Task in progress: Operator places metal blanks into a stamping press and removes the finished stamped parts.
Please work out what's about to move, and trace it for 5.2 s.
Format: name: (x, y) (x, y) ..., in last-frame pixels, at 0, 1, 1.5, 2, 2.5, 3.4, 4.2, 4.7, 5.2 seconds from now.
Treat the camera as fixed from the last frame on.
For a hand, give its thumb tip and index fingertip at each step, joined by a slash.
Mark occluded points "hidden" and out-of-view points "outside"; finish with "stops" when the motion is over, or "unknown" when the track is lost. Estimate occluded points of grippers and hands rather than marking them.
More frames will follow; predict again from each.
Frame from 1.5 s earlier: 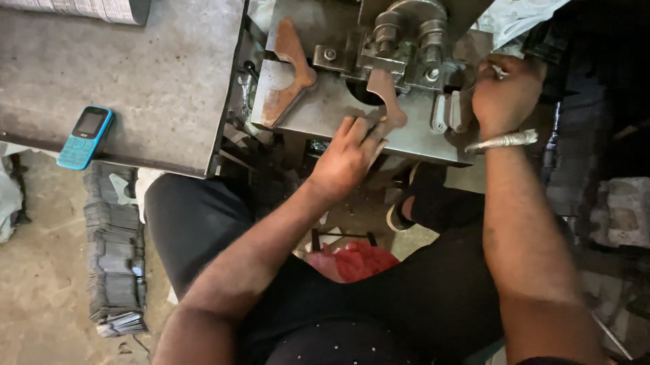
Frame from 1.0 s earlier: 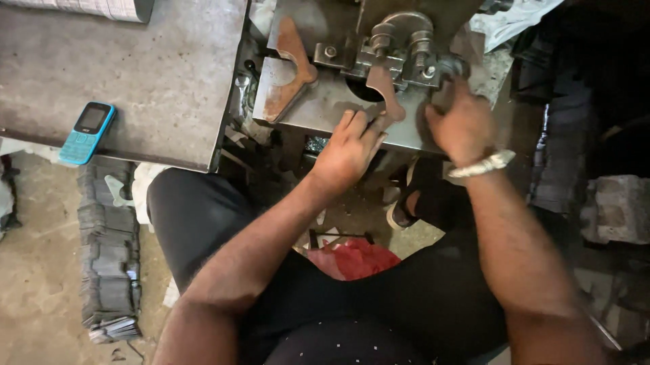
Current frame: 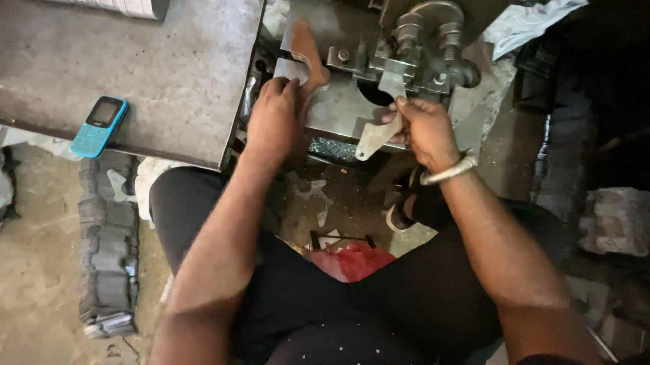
rusty V-shaped metal plate: (396, 114) (409, 128) (489, 85) (470, 85) (479, 81) (475, 82) (480, 83) (476, 78) (484, 82)
rusty V-shaped metal plate: (316, 74) (397, 112) (404, 104) (401, 106) stops
left hand: (304, 103)/(296, 81) (378, 148)/(389, 128) (391, 142)/(399, 117) (389, 145)/(400, 118) (386, 146)/(397, 120) (384, 148)/(393, 126) (387, 146)/(395, 121) stops
right hand: (401, 101)/(393, 109) (412, 116)/(409, 116) (499, 70)/(502, 70) (465, 72)/(489, 58) (469, 78)/(485, 68) (459, 79)/(500, 62) (427, 116)/(456, 99) (434, 116)/(458, 95) (433, 124)/(461, 86)

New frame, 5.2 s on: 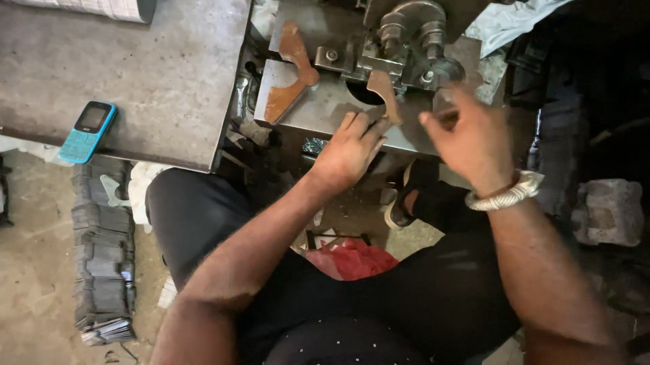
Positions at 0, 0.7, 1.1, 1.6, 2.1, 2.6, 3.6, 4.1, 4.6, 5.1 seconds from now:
rusty V-shaped metal plate: (391, 107) (391, 129) (391, 116) (393, 115) (471, 121) (473, 85) (476, 83) (476, 83) (476, 83) hidden
rusty V-shaped metal plate: (306, 73) (306, 73) (307, 73) (352, 91) (397, 108) (399, 105) (392, 125) (390, 114) (411, 136) (474, 90)
V-shaped metal plate: hidden hidden hidden (310, 74) (310, 74) (310, 74) (310, 74) (310, 65) (394, 112) (397, 107)
left hand: (383, 143)/(387, 120) (320, 114)/(313, 91) (294, 100)/(293, 82) (334, 120)/(338, 96) (387, 147)/(395, 125) (386, 143)/(392, 118) (308, 109)/(298, 84) (298, 99)/(302, 75) (379, 147)/(388, 124) (380, 148)/(388, 127)
right hand: (423, 122)/(449, 84) (388, 124)/(380, 132) (394, 97)/(386, 107) (396, 98)/(387, 106) (480, 117)/(477, 116) (487, 67)/(496, 58) (397, 110)/(386, 123) (393, 98)/(384, 109) (423, 123)/(416, 124) (483, 66)/(485, 63)

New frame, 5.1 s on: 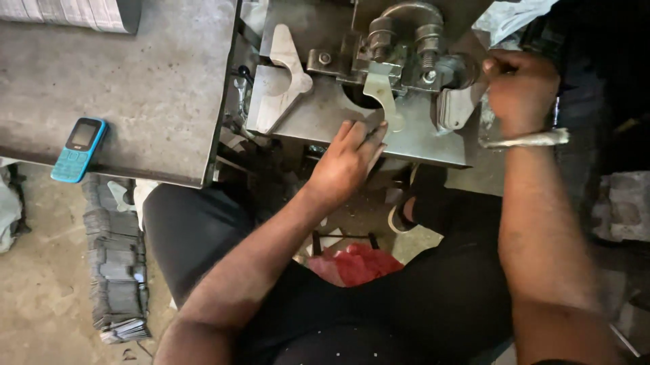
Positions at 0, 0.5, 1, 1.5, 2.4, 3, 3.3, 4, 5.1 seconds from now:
V-shaped metal plate: (390, 112) (389, 118) (375, 147) (384, 113) (489, 96) (470, 81) (470, 81) (470, 81) hidden
V-shaped metal plate: (298, 79) (298, 79) (298, 79) (296, 74) (388, 109) (387, 117) (383, 116) (383, 114) (492, 96)
V-shaped metal plate: hidden hidden hidden hidden (296, 83) (296, 83) (296, 83) (295, 80) (387, 117)
left hand: (375, 154)/(381, 132) (381, 154)/(385, 129) (313, 128)/(320, 105) (287, 112)/(279, 88) (381, 150)/(383, 124) (376, 157)/(380, 125) (374, 161)/(377, 139) (286, 112)/(279, 88) (379, 151)/(381, 125)
right hand: (486, 59)/(488, 55) (428, 122)/(425, 103) (380, 157)/(378, 154) (387, 97)/(381, 108) (496, 92)/(496, 93) (469, 91)/(471, 80) (384, 154)/(378, 120) (381, 98)/(374, 106) (505, 82)/(505, 82)

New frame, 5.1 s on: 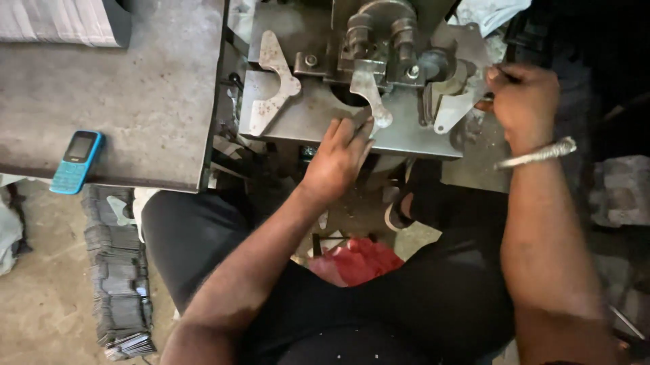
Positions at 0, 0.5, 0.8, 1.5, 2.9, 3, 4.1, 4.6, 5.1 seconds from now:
V-shaped metal plate: (477, 83) (458, 72) (458, 72) (458, 72) hidden hidden hidden hidden hidden
V-shaped metal plate: (377, 109) (378, 108) (373, 111) (367, 114) (452, 68) stops
V-shaped metal plate: (286, 83) (286, 83) (286, 83) (284, 80) (370, 106) (369, 110) (371, 110) (369, 112) (442, 118)
rust-spotted V-shaped metal plate: hidden hidden hidden hidden (279, 82) (279, 82) (279, 82) (286, 85) (369, 111)
left hand: (371, 143)/(371, 118) (368, 143)/(369, 116) (366, 151)/(369, 126) (276, 113)/(264, 89) (362, 149)/(364, 119) (361, 149)/(362, 119) (274, 117)/(263, 92) (281, 107)/(277, 86) (359, 146)/(359, 121)
right hand: (489, 70)/(489, 69) (468, 65)/(474, 54) (382, 147)/(373, 110) (371, 94)/(365, 102) (464, 52)/(465, 49) (464, 55)/(463, 52) (367, 97)/(361, 105) (372, 97)/(364, 105) (445, 111)/(440, 111)

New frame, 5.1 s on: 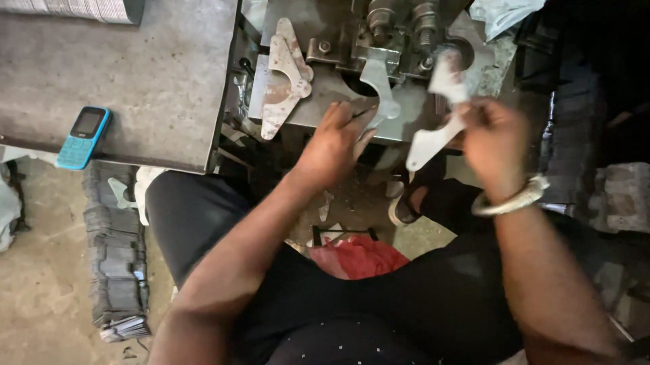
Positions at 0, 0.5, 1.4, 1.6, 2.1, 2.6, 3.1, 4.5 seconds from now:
V-shaped metal plate: (457, 114) (470, 66) (479, 66) (479, 66) (479, 66) (479, 66) (479, 66) hidden
rust-spotted V-shaped metal plate: (386, 101) (385, 100) (398, 116) (383, 107) (359, 140) (382, 132) (379, 113) (496, 75)
rust-spotted V-shaped metal plate: (296, 83) (296, 83) (296, 83) (296, 83) (290, 77) (356, 268) (330, 130) (389, 97)
left hand: (373, 136)/(375, 111) (374, 140)/(376, 112) (300, 104)/(289, 74) (296, 106)/(280, 72) (279, 115)/(279, 79) (351, 307)/(348, 268) (317, 170)/(322, 139) (383, 136)/(386, 109)
right hand: (461, 106)/(455, 106) (480, 52)/(482, 49) (400, 109)/(392, 120) (386, 99)/(378, 106) (360, 135)/(353, 144) (383, 127)/(374, 134) (382, 105)/(372, 114) (506, 59)/(507, 57)

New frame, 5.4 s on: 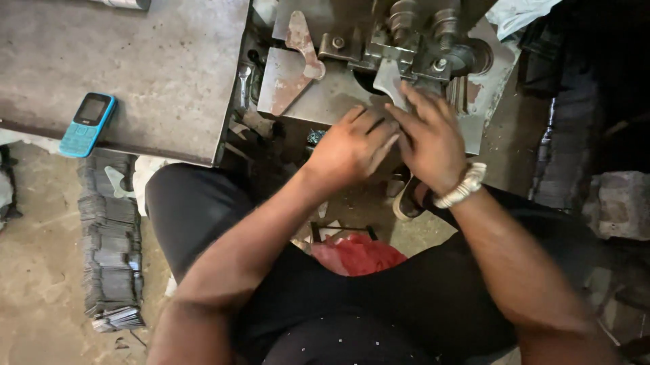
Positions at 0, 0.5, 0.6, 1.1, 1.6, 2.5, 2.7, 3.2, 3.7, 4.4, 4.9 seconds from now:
rust-spotted V-shaped metal plate: (396, 97) (401, 110) (396, 106) (396, 102) (395, 106) (493, 72) (495, 67) (495, 67) (495, 67) (495, 67) hidden
rust-spotted V-shaped metal plate: (311, 67) (311, 67) (311, 67) (313, 66) (370, 103) (398, 99) (400, 100) (388, 141) (396, 108) (405, 124) (499, 67)
rust-spotted V-shaped metal plate: hidden hidden hidden hidden (310, 70) (310, 70) (310, 70) (310, 70) (311, 72) (393, 109) (398, 94)
left hand: (389, 145)/(392, 123) (209, 72)/(195, 45) (285, 97)/(276, 68) (297, 93)/(295, 75) (351, 134)/(359, 110) (387, 138)/(393, 110) (389, 139)/(393, 109) (378, 157)/(380, 124) (296, 99)/(293, 79) (369, 144)/(378, 122) (388, 133)/(392, 104)
right hand: (402, 132)/(391, 106) (404, 102)/(393, 109) (402, 92)/(393, 101) (401, 90)/(392, 99) (402, 93)/(399, 98) (500, 52)/(510, 44) (452, 92)/(455, 87) (402, 148)/(399, 136) (396, 87)/(390, 98) (411, 111)/(406, 108) (511, 43)/(519, 39)

